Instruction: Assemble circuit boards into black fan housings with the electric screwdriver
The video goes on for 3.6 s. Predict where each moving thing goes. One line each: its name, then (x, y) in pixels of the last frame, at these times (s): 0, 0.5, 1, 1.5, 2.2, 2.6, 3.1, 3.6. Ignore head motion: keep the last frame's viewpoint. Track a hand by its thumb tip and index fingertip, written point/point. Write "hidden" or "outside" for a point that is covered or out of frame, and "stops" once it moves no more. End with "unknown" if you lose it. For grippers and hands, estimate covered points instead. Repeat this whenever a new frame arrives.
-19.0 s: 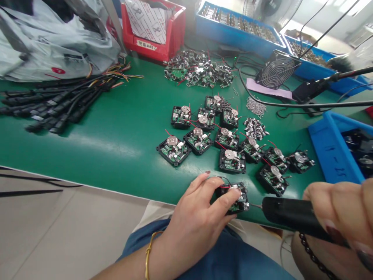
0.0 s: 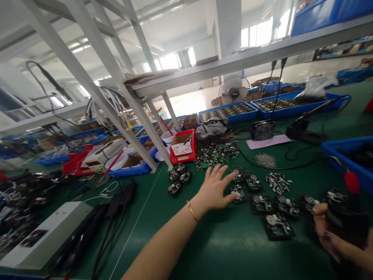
black electric screwdriver: hidden hidden (352, 219) (371, 226) outside hidden outside outside
black housing with circuit board: (277, 226) (277, 226) (277, 226) (288, 226) (193, 210) stops
black housing with circuit board: (262, 204) (262, 204) (262, 204) (260, 205) (172, 202) stops
black housing with circuit board: (287, 206) (287, 206) (287, 206) (291, 206) (204, 193) (204, 193) (204, 193) hidden
black housing with circuit board: (309, 204) (309, 204) (309, 204) (309, 204) (309, 204) (313, 196) (243, 212) hidden
black housing with circuit board: (312, 227) (312, 227) (312, 227) (312, 227) (312, 227) (321, 220) hidden hidden
black housing with circuit board: (333, 197) (333, 197) (333, 197) (333, 197) (333, 197) (342, 196) (267, 210) (202, 185)
black housing with circuit board: (253, 183) (247, 193) (202, 182) (206, 178) (206, 178) (206, 178) (206, 178) hidden
black housing with circuit board: (239, 175) (234, 181) (196, 175) (199, 170) (199, 170) (199, 170) (199, 170) hidden
black housing with circuit board: (237, 194) (232, 200) (210, 193) (188, 186) (188, 186) (188, 186) (188, 186) hidden
left hand: (236, 196)/(234, 173) (256, 213)/(256, 197) (211, 193)/(212, 182) (315, 252)/(311, 219) (240, 219)/(250, 203) outside/(370, 216) (278, 245)/(277, 233) (209, 192)/(208, 187)

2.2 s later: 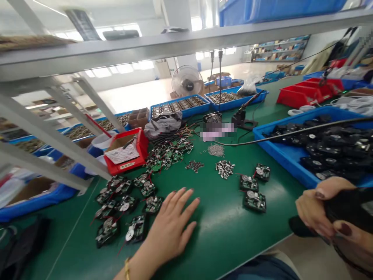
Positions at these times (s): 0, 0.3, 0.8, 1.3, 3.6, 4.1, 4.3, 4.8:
black electric screwdriver: (338, 214) outside (320, 166) (296, 152) (241, 169) stops
pink paper slip: (217, 132) (217, 132) (217, 132) (217, 132) (210, 130) (214, 157) (216, 170) (223, 216)
black housing with circuit board: (136, 229) (136, 229) (136, 229) (136, 229) (136, 229) (136, 229) (136, 229) (174, 241)
black housing with circuit board: (249, 183) (248, 176) (198, 209) hidden hidden hidden hidden hidden
black housing with circuit board: (255, 201) (254, 193) hidden hidden hidden hidden hidden hidden
black housing with circuit board: (262, 172) (264, 172) (216, 201) (153, 195) stops
left hand: (190, 222)/(199, 202) (287, 216)/(277, 182) (223, 231)/(223, 220) (159, 202)/(160, 195) (213, 216)/(210, 203) (202, 253)/(207, 236) (161, 258)/(162, 233) (176, 269)/(174, 245)
right hand: (329, 213)/(312, 197) outside/(341, 182) unknown

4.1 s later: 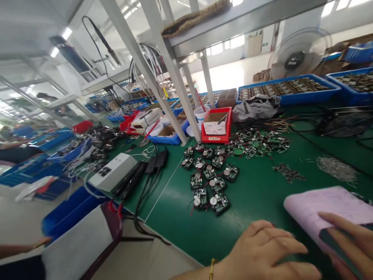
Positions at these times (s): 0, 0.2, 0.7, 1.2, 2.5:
pink paper slip: (348, 175) (345, 197) (336, 263) (339, 263) (359, 277)
black housing with circuit board: (220, 203) (220, 203) (256, 232) (263, 233) (256, 225)
left hand: outside/(314, 272) (241, 235)/(244, 215) (249, 255)/(252, 233) (255, 249)/(258, 231) outside/(306, 253)

